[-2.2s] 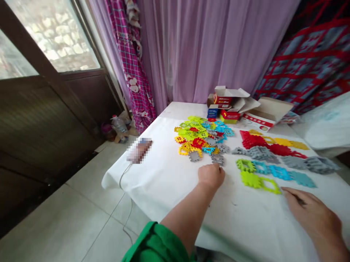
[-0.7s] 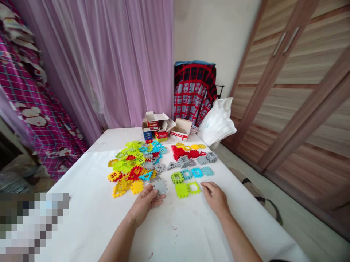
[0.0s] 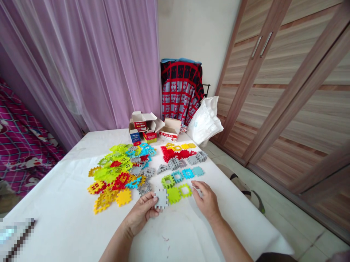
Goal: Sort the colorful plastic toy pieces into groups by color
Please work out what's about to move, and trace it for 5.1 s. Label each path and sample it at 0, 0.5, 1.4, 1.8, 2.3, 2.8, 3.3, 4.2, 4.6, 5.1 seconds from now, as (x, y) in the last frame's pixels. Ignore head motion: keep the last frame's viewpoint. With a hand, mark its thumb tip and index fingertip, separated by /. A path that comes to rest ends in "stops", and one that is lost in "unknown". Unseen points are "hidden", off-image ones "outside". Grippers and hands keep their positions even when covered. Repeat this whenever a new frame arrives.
solid gray square toy piece: (161, 199) (167, 202) (197, 156) (197, 156) (202, 157) stops
left hand: (159, 200)/(159, 198) (166, 201)/(163, 202) (159, 192)/(162, 191) (159, 191)/(162, 191) (161, 192)/(163, 192) (162, 192)/(164, 192) (161, 192)/(164, 192) (162, 193)/(164, 192) (158, 191)/(161, 190) (148, 189)/(151, 187)
right hand: (194, 188)/(191, 183) (171, 211)/(167, 192) (199, 162)/(192, 153) (199, 162)/(191, 154) (203, 159)/(200, 159) (202, 163)/(200, 162) (201, 164)/(199, 163) (208, 162)/(207, 163) unknown

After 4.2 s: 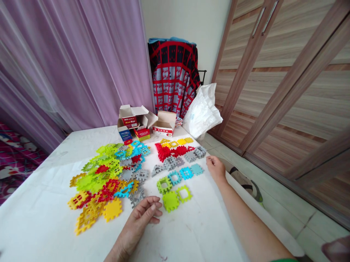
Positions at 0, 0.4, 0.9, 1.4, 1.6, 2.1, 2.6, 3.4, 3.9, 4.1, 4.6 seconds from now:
gray cut-out square toy piece: (137, 196) (137, 196) (137, 196) (137, 196) (137, 196) (138, 203) (140, 204) (136, 204) (135, 208) (136, 211) (141, 216)
left hand: (156, 205)/(159, 200) (152, 204)/(155, 199) (139, 201)/(143, 196) (97, 230)/(101, 222) (97, 231)/(101, 223) (102, 228)/(106, 221) (134, 205)/(135, 203) (123, 205)/(126, 203) (124, 204)/(126, 209) (125, 205)/(126, 211) (133, 208)/(133, 214)

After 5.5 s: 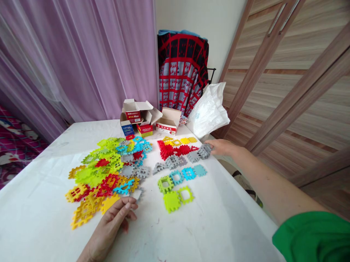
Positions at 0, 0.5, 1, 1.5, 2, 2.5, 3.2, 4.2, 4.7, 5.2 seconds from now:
gray cut-out square toy piece: (190, 166) (205, 151) stops
gray lattice toy piece: (143, 172) (143, 172) (143, 172) (143, 172) (144, 175) (140, 183) (177, 163) (179, 162) (172, 161) (172, 161)
left hand: (132, 203)/(136, 202) (133, 203)/(135, 202) (133, 204)/(136, 203) (100, 196)/(105, 195) (105, 195)/(110, 193) (119, 197)/(122, 189) (121, 198)/(126, 194) (122, 200)/(126, 195) (122, 199)/(125, 195) (117, 197)/(121, 194)

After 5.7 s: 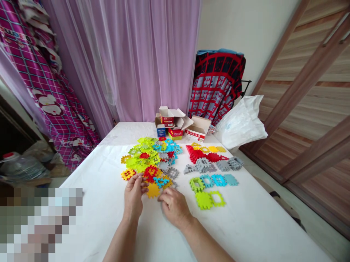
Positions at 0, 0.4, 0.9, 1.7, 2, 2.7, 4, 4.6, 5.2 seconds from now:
heap of mixed-color toy pieces: (149, 163) (149, 163) (149, 163) (150, 164) (151, 165) (153, 169) (150, 174) (156, 176) (151, 166)
left hand: (144, 175)/(142, 175) (137, 175)/(137, 176) (127, 178)/(127, 173) (150, 142)/(146, 142) (150, 157)/(150, 157) (153, 147)/(153, 143) (142, 166)/(149, 157) (158, 208)/(159, 184) (151, 193)/(158, 186)
right hand: (166, 200)/(157, 202) (168, 200)/(158, 201) (170, 197)/(161, 199) (172, 193)/(165, 195) (170, 192)/(164, 196) (169, 191)/(163, 195) (151, 162)/(146, 158) (167, 196)/(172, 180) (170, 190)/(170, 176)

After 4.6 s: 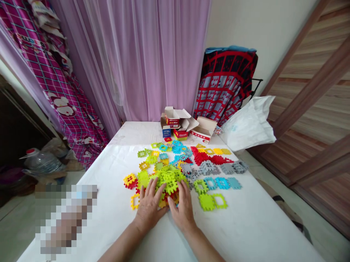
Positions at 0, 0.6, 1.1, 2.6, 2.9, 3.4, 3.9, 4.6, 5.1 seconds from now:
heap of mixed-color toy pieces: (163, 178) (158, 168) stops
lime green window toy piece: hidden (173, 180) (178, 186) (172, 198) (172, 196) (173, 199) (186, 203) (198, 219) (202, 214)
left hand: (164, 206)/(165, 185) (158, 193)/(164, 187) (161, 187)/(158, 175) (170, 198)/(168, 207) (168, 196)/(165, 202) (167, 196)/(166, 207) (164, 195)/(167, 200) (166, 196)/(167, 200) (167, 196)/(168, 200)
right hand: (172, 196)/(177, 181) (175, 191)/(176, 178) (184, 191)/(181, 183) (182, 203)/(171, 189) (181, 206)/(179, 187) (175, 208)/(178, 194) (189, 213)/(193, 200) (207, 232)/(202, 213) (210, 226)/(206, 209)

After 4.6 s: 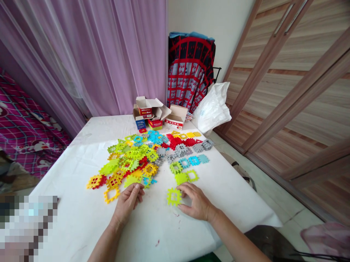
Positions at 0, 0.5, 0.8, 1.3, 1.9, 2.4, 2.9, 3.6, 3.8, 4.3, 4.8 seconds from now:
lime green window toy piece: (174, 196) (177, 191) (179, 190) (171, 193) (166, 194) (166, 200) (204, 177) (206, 177) (205, 172) (203, 171) (203, 170)
left hand: (141, 185)/(144, 188) (141, 184)/(144, 188) (142, 185)/(144, 189) (160, 190)/(160, 192) (163, 187)/(164, 187) (164, 191)/(166, 192) (162, 190)/(163, 190) stops
right hand: (182, 205)/(177, 190) (184, 199)/(180, 186) (184, 197)/(182, 186) (176, 201)/(176, 188) (175, 198)/(173, 183) (171, 208)/(166, 193) (208, 184)/(205, 172) (207, 183)/(208, 175) (211, 178)/(202, 169) (211, 175)/(197, 167) (212, 175)/(201, 170)

